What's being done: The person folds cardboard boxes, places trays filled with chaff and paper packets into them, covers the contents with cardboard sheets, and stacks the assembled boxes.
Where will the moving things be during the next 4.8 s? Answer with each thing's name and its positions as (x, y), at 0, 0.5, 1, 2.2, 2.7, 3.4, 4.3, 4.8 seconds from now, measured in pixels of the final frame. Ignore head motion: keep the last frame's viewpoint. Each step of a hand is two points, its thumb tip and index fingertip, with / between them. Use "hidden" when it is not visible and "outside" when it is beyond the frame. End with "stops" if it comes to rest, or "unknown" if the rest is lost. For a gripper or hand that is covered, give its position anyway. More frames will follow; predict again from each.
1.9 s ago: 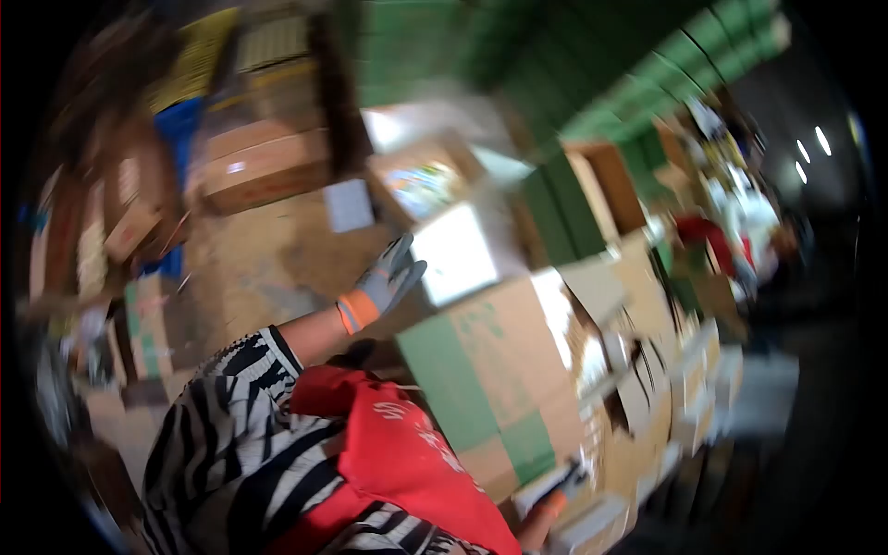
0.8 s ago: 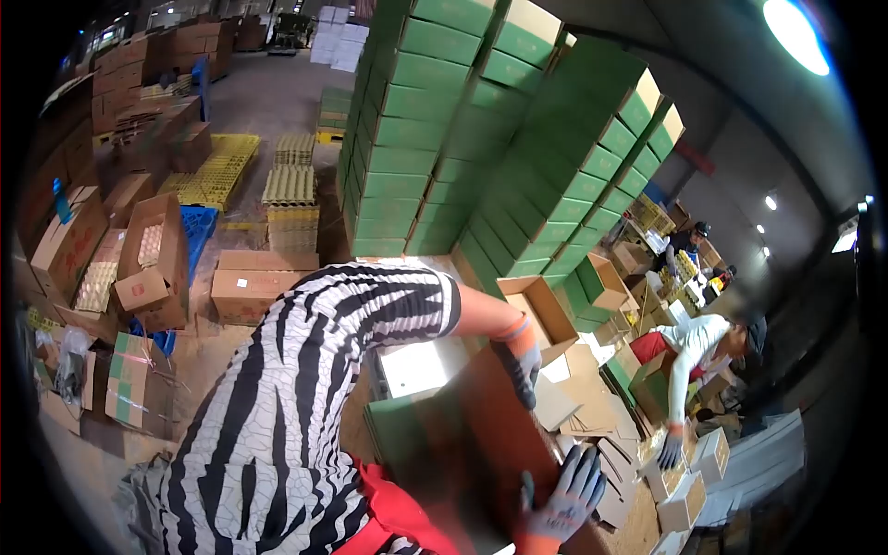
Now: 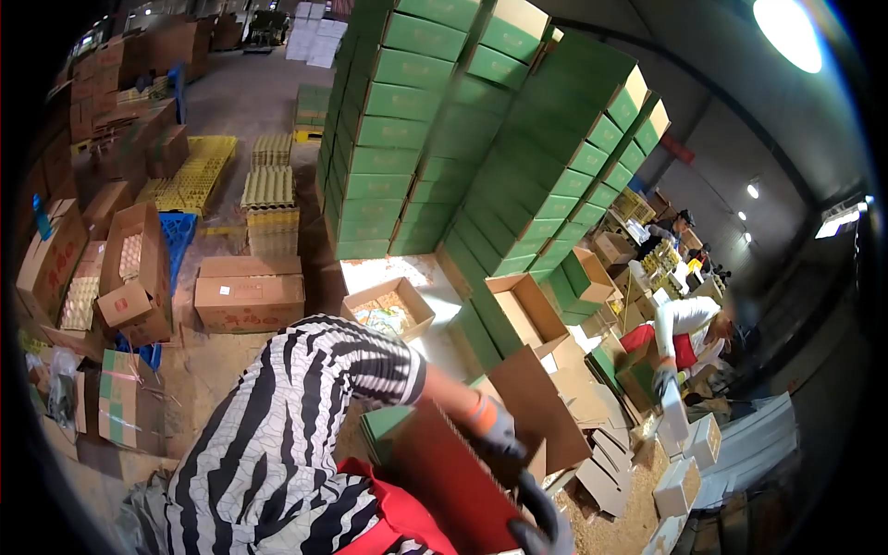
green and brown cardboard box: (486, 451) (509, 449) (509, 476) (511, 473) (505, 471) (520, 475) (537, 485) (537, 485)
white foam tray of chaff: (653, 548) (653, 548) (653, 548) (653, 548) outside (634, 494) (527, 496) (527, 496)
colorful paper packet: hidden hidden hidden hidden hidden hidden (416, 364) (431, 390)
left hand: (515, 451)/(500, 444) (496, 428)/(512, 368) (534, 404)/(533, 379) (502, 397)/(508, 387) (486, 397)/(488, 387) (531, 410)/(531, 399) (421, 387)/(419, 375) (426, 391)/(424, 387)
right hand: (511, 522)/(516, 492) (542, 461)/(599, 424) (607, 488)/(596, 479) outside/(563, 542) outside outside/(657, 545) (629, 476)/(625, 480) (580, 428)/(588, 430)

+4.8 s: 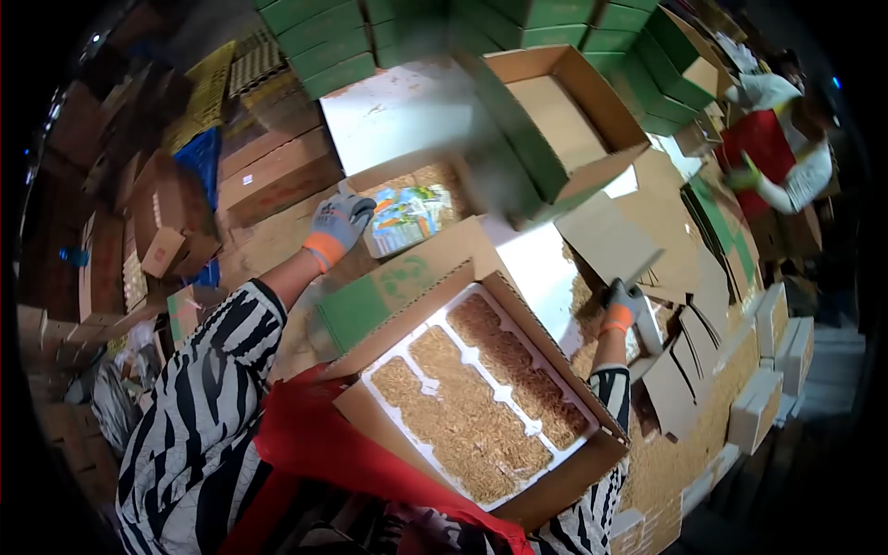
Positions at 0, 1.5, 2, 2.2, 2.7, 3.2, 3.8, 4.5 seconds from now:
green and brown cardboard box: (479, 402) (479, 402) (476, 414) (482, 418) (491, 419) (498, 448) (645, 148) (583, 93)
cardboard sheet: (608, 240) (582, 454) (470, 408) (477, 397) (485, 414) hidden hidden hidden
colorful paper packet: (386, 211) (487, 389) hidden hidden hidden hidden hidden hidden
left hand: (370, 215)/(372, 209) (451, 344)/(485, 337) (444, 337)/(460, 251) (439, 314)/(469, 268) (430, 325)/(452, 325) (463, 424)/(490, 312) (481, 50)/(507, 71) (454, 205)/(452, 165)
right hand: (618, 276)/(629, 281) (537, 502)/(560, 494) (453, 472)/(492, 429) (460, 474)/(491, 425) (575, 495)/(615, 466) (544, 473)/(569, 450) (679, 211)/(656, 192) (562, 442)/(596, 457)

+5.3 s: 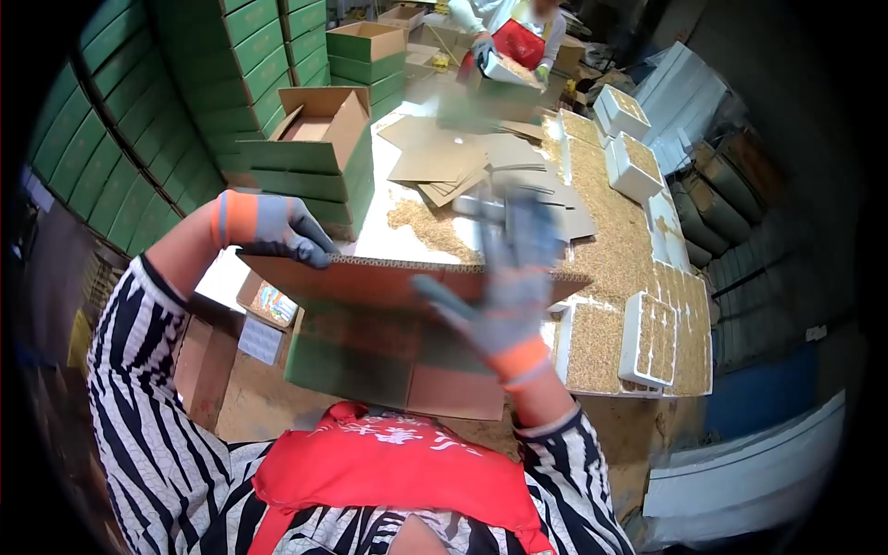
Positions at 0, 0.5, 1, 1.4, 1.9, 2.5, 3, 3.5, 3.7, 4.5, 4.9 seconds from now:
green and brown cardboard box: (409, 305) (389, 266) (401, 309) (394, 331) (402, 311) (385, 309) (387, 309) (385, 322) (374, 336) (417, 317) (417, 317)
white foam tray of chaff: (649, 340) (649, 340) (649, 340) (649, 340) (649, 340) (652, 339) (617, 355) (507, 285) (446, 276) (414, 318) (414, 318)
left hand: (318, 260)/(329, 253) (294, 198)/(276, 193) (378, 311)/(378, 276) (356, 279)/(326, 250) (301, 237)/(337, 248) (322, 268)/(320, 256) (324, 264)/(322, 253) (342, 250)/(348, 240) (331, 249)/(348, 241) (277, 280)/(272, 278) (291, 306)/(280, 296)
right hand: (444, 282)/(489, 209) (481, 398)/(481, 373) (440, 345)/(450, 295) (508, 330)/(508, 303) (457, 394)/(452, 361) (643, 363)/(654, 372) (622, 392)/(626, 385) (586, 354)/(585, 328) (537, 323)/(549, 279) (473, 337)/(490, 318) (503, 242)/(503, 227)

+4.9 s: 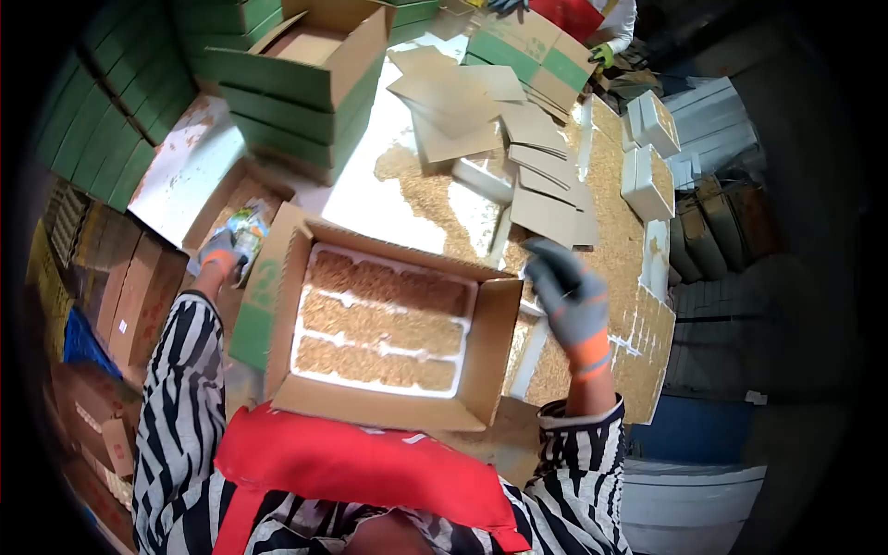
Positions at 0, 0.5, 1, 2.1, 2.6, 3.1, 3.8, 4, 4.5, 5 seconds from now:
green and brown cardboard box: (388, 326) (388, 326) (388, 326) (388, 326) (388, 326) (394, 328) (501, 137) (454, 44) (324, 15) (307, 17)
cardboard sheet: (548, 218) (542, 210) (521, 224) (600, 256) (392, 337) (412, 336) hidden hidden hidden hidden
colorful paper packet: (246, 233) (232, 244) (233, 243) (390, 358) hidden hidden hidden hidden hidden hidden
left hand: (240, 255)/(230, 240) (230, 246)/(221, 240) (217, 229)/(216, 235) (366, 367)/(361, 345) (238, 243)/(224, 216) (329, 325)/(310, 287) (218, 100)/(225, 82) (210, 61)/(230, 58) (215, 75)/(219, 63) (225, 90)/(222, 75)
right hand: (521, 279)/(525, 256) (532, 230)/(531, 206) (532, 265)/(528, 248) (684, 351)/(672, 329) (484, 355)/(487, 321) (526, 342)/(535, 298) (551, 209)/(517, 184) (500, 89)/(475, 78) (374, 33)/(374, 23) (356, 24)/(383, 40)

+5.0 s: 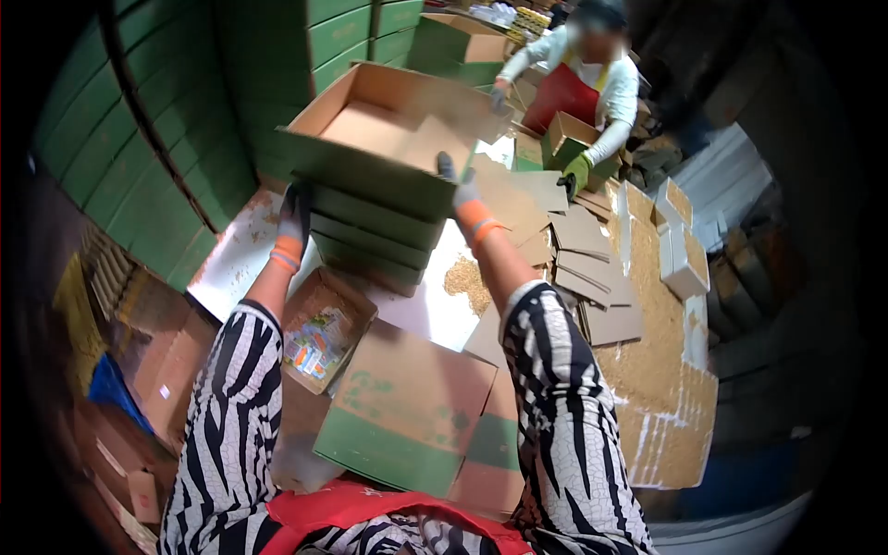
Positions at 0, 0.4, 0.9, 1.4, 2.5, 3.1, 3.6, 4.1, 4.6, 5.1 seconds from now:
green and brown cardboard box: (416, 416) (416, 416) (494, 419) (515, 466) (493, 460) (528, 458) (468, 424) (483, 438) (485, 434) (455, 477)
white foam tray of chaff: hidden (620, 450) (620, 450) (620, 450) (620, 450) (620, 450) (620, 450) (619, 447) (651, 424) (492, 452)
left hand: (304, 201)/(298, 184) (291, 188)/(280, 178) (390, 366)/(353, 327) (431, 415)/(438, 399) (473, 461)/(465, 417) (474, 496)/(471, 455) (420, 381)/(423, 337) (444, 393)/(429, 350) (448, 387)/(428, 347) (418, 379)/(424, 352)
right hand: (440, 155)/(458, 165) (542, 214)/(565, 198) (595, 431)/(601, 420) (566, 475)/(646, 422) (546, 483)/(606, 438) (610, 431)/(598, 415) (568, 508)/(598, 483) (619, 470)/(626, 477) (671, 484)/(675, 460) (576, 462)/(581, 425)

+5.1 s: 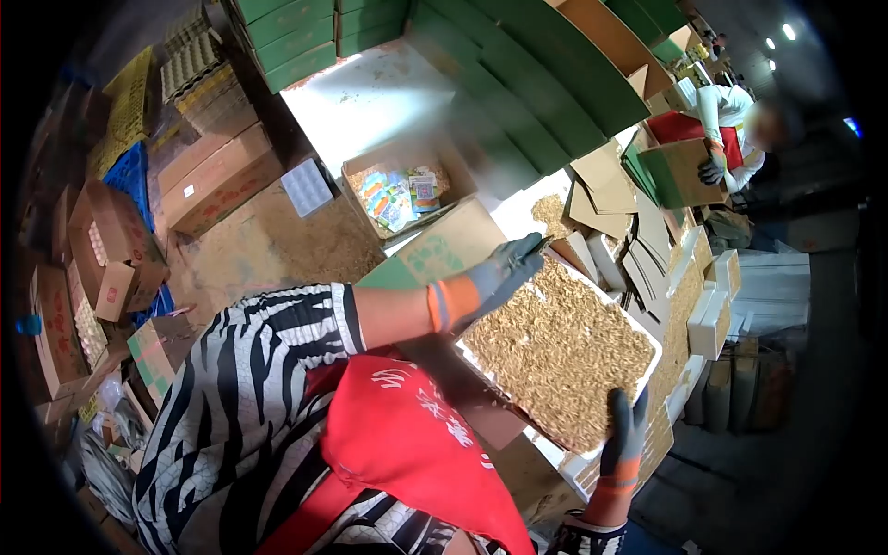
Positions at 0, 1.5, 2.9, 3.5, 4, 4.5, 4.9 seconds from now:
green and brown cardboard box: (493, 368) (597, 353) (577, 369) (554, 360) (737, 271) (620, 22) (637, 26)
white foam tray of chaff: (558, 350) (595, 350) (595, 350) hidden hidden hidden hidden
cardboard sheet: (573, 254) (588, 278) (547, 350) (539, 354) hidden hidden hidden
left hand: (524, 253)/(534, 235) (549, 261)/(571, 249) (537, 310)/(534, 275) (524, 347)/(502, 283) (564, 65)/(564, 40) (493, 27)/(498, 16) (492, 141)/(487, 103)
right hand: (620, 391)/(626, 367) (613, 297)/(623, 287) (568, 414)/(588, 403) (562, 384)/(582, 368) (707, 317)/(692, 289) (661, 92)/(649, 82) (625, 306)/(651, 310)

